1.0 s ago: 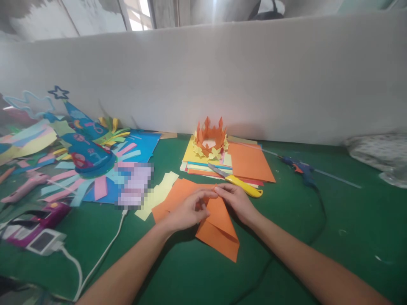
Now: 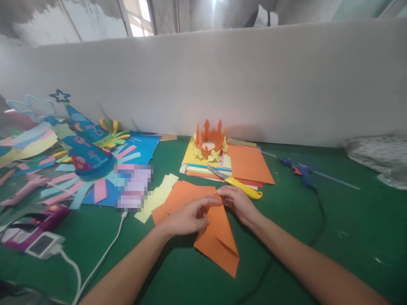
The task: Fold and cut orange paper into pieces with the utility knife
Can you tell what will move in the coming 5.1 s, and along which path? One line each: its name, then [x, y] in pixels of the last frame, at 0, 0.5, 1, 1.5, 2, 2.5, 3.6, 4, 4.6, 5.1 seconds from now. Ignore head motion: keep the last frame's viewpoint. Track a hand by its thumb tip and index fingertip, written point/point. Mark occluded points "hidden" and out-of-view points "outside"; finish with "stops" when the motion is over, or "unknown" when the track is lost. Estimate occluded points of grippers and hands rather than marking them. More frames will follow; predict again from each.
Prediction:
folded orange paper: [218, 236] [207, 211] [204, 211] [202, 211] [202, 210] [201, 209] [199, 209] stops
left hand: [208, 221]/[222, 205] [197, 204]/[203, 185] [193, 206]/[201, 188] [195, 207]/[196, 198] [196, 208]/[195, 192] [195, 198]/[194, 194] [194, 219]/[196, 191] [194, 218]/[197, 190] [194, 219]/[197, 189] [193, 220]/[197, 186]
right hand: [217, 191]/[218, 195] [210, 200]/[205, 190] [207, 206]/[200, 194] [207, 207]/[200, 196] [201, 201]/[200, 196] [204, 196]/[200, 195] [201, 205]/[198, 190] stops

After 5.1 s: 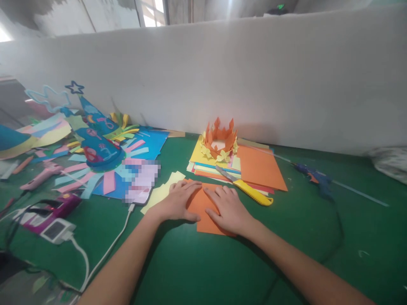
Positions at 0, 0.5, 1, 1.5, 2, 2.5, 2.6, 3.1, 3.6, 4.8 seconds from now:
folded orange paper: [203, 208] [203, 207] [204, 207] [212, 209] [215, 213] [217, 206] [215, 205] [206, 210] [208, 210] [211, 201]
left hand: [198, 221]/[204, 186] [203, 216]/[204, 187] [202, 207]/[204, 188] [201, 208]/[204, 188] [211, 206]/[220, 205] [208, 194]/[210, 197] [206, 192]/[207, 195] [194, 202]/[201, 210] [205, 202]/[209, 204] [204, 207]/[210, 205]
right hand: [207, 208]/[204, 191] [207, 208]/[204, 190] [206, 209]/[205, 193] [234, 238]/[230, 219] [228, 212]/[236, 220] [229, 208]/[229, 198] [231, 205]/[230, 196] [221, 217]/[215, 222] [221, 215]/[219, 217] [214, 200]/[220, 201]

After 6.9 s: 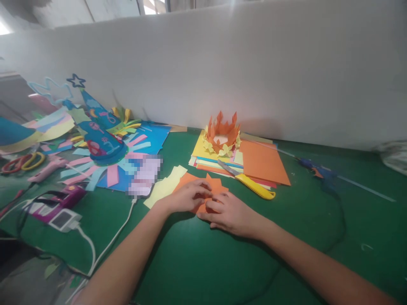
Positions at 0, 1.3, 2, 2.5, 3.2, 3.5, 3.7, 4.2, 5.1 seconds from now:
yellow utility knife: [248, 181] [248, 181] [248, 181] [248, 181] [248, 181] [245, 180] [246, 179] [243, 182] [242, 196]
left hand: [205, 198]/[213, 200] [204, 209]/[215, 199] [206, 211]/[218, 197] [207, 212]/[218, 196] [199, 219]/[215, 194] [211, 215]/[212, 201] [209, 210]/[214, 196] [199, 201]/[203, 205] [201, 192]/[208, 198]
right hand: [210, 225]/[200, 215] [231, 205]/[225, 201] [227, 211]/[217, 204] [228, 211]/[218, 203] [232, 206]/[224, 205] [246, 188]/[244, 179] [249, 186]/[243, 175] [256, 188]/[243, 179] [238, 196]/[225, 191]

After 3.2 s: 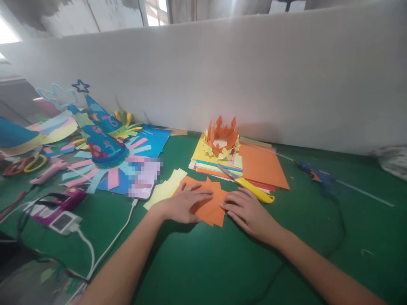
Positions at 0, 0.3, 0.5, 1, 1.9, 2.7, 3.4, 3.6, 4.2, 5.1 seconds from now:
yellow utility knife: [247, 185] [244, 184] [245, 184] [243, 187] [241, 200] [242, 203] [236, 205] [235, 205] [233, 206] [226, 208]
left hand: [199, 223]/[215, 198] [210, 220]/[212, 206] [209, 215]/[214, 200] [199, 205]/[203, 209] [201, 196]/[208, 202] [201, 194]/[209, 198] [198, 194]/[209, 198] stops
right hand: [231, 210]/[224, 210] [246, 192]/[244, 183] [248, 190]/[243, 179] [256, 192]/[243, 183] [238, 200]/[224, 195] [240, 203]/[225, 203] [234, 206]/[218, 204] [233, 207]/[218, 205] [231, 209]/[215, 205] [223, 209]/[210, 207]

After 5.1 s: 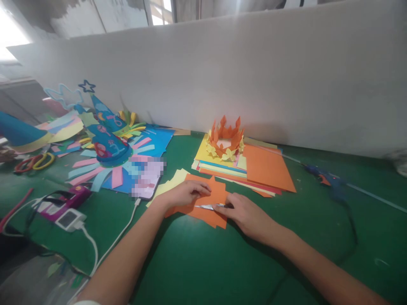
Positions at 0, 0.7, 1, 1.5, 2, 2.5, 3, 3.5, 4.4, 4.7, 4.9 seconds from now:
folded orange paper: [215, 192] [215, 190] [215, 191] [217, 194] [216, 197] [213, 202] [223, 202] [248, 173] [259, 167] stops
yellow utility knife: [230, 209] [227, 210] [222, 213] [247, 188] [249, 195] [249, 195] [249, 195] [249, 195] [249, 195] [245, 195] [248, 184]
left hand: [199, 194]/[212, 198] [198, 194]/[212, 197] [198, 195]/[211, 197] [205, 206]/[212, 193] [203, 205]/[211, 192] [182, 182]/[180, 170] [183, 177]/[187, 176] [203, 196]/[201, 177] stops
right hand: [227, 211]/[214, 208] [222, 211]/[211, 209] [219, 214]/[205, 209] [247, 193]/[239, 186] [228, 205]/[219, 192] [222, 213]/[216, 211] [241, 204]/[236, 203] [251, 181]/[250, 170] [233, 193]/[236, 173] [241, 197]/[234, 183] [247, 188]/[242, 179]

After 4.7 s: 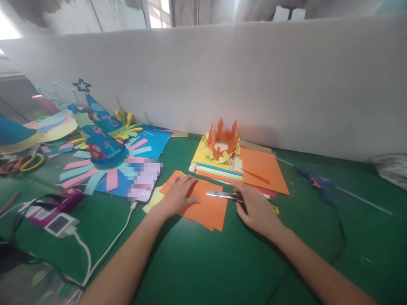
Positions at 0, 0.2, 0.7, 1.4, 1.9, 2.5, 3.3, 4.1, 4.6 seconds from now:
yellow utility knife: [241, 198] [244, 187] [256, 188] stops
orange paper sheet: [203, 208] [203, 208] [204, 207] [218, 216] [217, 210] [218, 210] stops
left hand: [200, 199]/[200, 181] [199, 199]/[200, 180] [199, 198]/[208, 180] [203, 188]/[199, 184] [204, 185]/[199, 179] [207, 189]/[197, 182] [212, 193]/[203, 184] [215, 197]/[205, 190] [214, 199]/[206, 194]
right hand: [236, 200]/[230, 186] [243, 191]/[238, 182] [225, 202]/[221, 184] [220, 192]/[219, 189] [225, 197]/[217, 196] [217, 197]/[214, 192] [214, 197]/[215, 188] [217, 194]/[220, 180] [216, 195]/[220, 180]

